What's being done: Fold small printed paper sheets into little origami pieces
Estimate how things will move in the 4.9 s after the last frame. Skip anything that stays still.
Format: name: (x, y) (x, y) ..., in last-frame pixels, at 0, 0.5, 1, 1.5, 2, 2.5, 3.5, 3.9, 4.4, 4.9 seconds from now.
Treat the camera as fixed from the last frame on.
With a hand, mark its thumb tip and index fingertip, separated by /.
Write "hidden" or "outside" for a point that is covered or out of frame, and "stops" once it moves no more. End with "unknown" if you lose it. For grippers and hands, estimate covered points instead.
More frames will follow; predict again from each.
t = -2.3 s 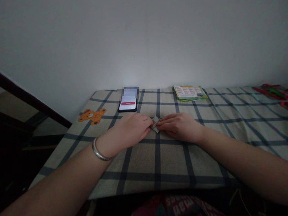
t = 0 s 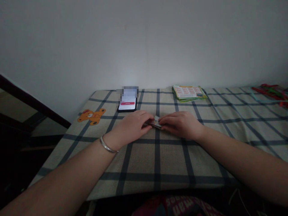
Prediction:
small folded printed paper: (156, 123) (158, 115) (158, 119) stops
left hand: (151, 126)/(153, 122) (151, 117)/(151, 118) (155, 120)/(155, 120) (158, 122)/(156, 123) (157, 122)/(156, 124) (156, 120)/(157, 122) (155, 120)/(155, 124) (155, 120)/(154, 125) (151, 118)/(152, 121) (156, 120)/(154, 123)
right hand: (162, 128)/(160, 125) (168, 119)/(164, 116) (163, 121)/(162, 121) (163, 121)/(163, 122) (160, 123)/(161, 125) (160, 122)/(162, 123) (161, 122)/(162, 123) (162, 122)/(164, 118) (161, 120)/(162, 119) (159, 122)/(161, 122)

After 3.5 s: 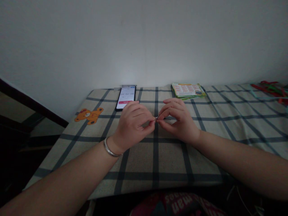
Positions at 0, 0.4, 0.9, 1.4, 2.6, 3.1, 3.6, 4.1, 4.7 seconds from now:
left hand: (153, 119)/(152, 123) (153, 119)/(151, 124) (149, 116)/(150, 120) (154, 119)/(152, 121) (153, 124)/(153, 112) (150, 117)/(149, 124) (152, 120)/(151, 123) (148, 118)/(154, 118) (149, 127)/(153, 126)
right hand: (159, 120)/(160, 121) (160, 120)/(162, 116) (159, 119)/(160, 117) (157, 120)/(160, 120) (159, 118)/(164, 117) (160, 117)/(164, 116) (159, 120)/(160, 121) (164, 120)/(162, 122) (165, 124)/(163, 126)

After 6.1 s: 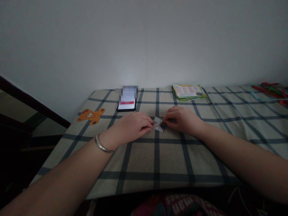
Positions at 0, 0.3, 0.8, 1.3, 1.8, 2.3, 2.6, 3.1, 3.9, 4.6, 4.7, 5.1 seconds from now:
left hand: (151, 129)/(154, 128) (152, 129)/(153, 128) (152, 129)/(153, 128) (152, 126)/(155, 124) (154, 126)/(153, 128) (154, 124)/(155, 123) (155, 123)/(156, 122) (155, 123)/(157, 121) (155, 122)/(156, 121) (153, 125)/(155, 125) (153, 126)/(155, 125) (150, 128)/(155, 126)
right hand: (165, 122)/(164, 123) (165, 120)/(165, 121) (164, 120)/(166, 122) (164, 120)/(167, 123) (165, 121)/(159, 121) (163, 122)/(160, 122) (163, 121)/(160, 120) (163, 121)/(160, 119) (163, 124)/(159, 125) stops

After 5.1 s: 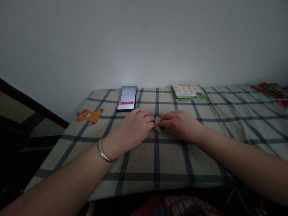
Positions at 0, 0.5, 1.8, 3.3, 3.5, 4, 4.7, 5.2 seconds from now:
small folded printed paper: (158, 125) (158, 124) (158, 125) (159, 123) (158, 123) (159, 115) (158, 119) (159, 121)
left hand: (150, 129)/(155, 127) (149, 130)/(155, 127) (146, 127)/(153, 128) (150, 124)/(151, 124) (154, 123)/(154, 120) (153, 120)/(153, 109) (154, 120)/(154, 120) (152, 121)/(152, 122)
right hand: (165, 126)/(160, 126) (166, 125)/(162, 126) (170, 126)/(168, 128) (165, 122)/(165, 122) (166, 121)/(166, 122) (166, 115)/(165, 111) (162, 123)/(163, 121) (165, 125)/(165, 125)

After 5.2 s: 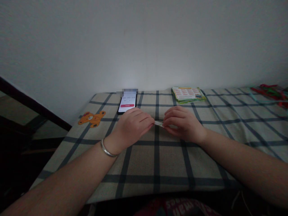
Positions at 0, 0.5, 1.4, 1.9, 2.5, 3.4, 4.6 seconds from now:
small folded printed paper: (158, 124) (156, 125) (157, 130) stops
left hand: (152, 124)/(152, 124) (149, 123)/(150, 124) (152, 130)/(154, 130) (156, 135)/(154, 133) (154, 136)/(151, 135) (152, 134)/(150, 134) (153, 134)/(151, 135)
right hand: (165, 127)/(164, 128) (166, 128)/(161, 128) (163, 137)/(161, 134) (161, 132)/(162, 132) (160, 130)/(160, 130) (164, 131)/(164, 131) (162, 130)/(169, 131)

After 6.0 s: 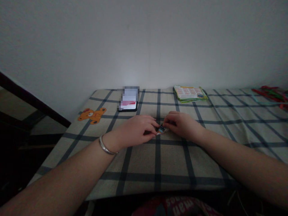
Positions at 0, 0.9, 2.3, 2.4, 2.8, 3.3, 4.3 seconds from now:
left hand: (155, 135)/(158, 137) (158, 134)/(162, 133) (157, 133)/(161, 132) (158, 133)/(162, 132) (158, 132)/(162, 131) (154, 133)/(160, 132) (153, 134)/(156, 134)
right hand: (165, 125)/(165, 127) (164, 124)/(165, 125) (169, 127)/(164, 128) (168, 128)/(164, 128) (168, 127)/(164, 127) (167, 128)/(166, 130) (167, 131)/(168, 132)

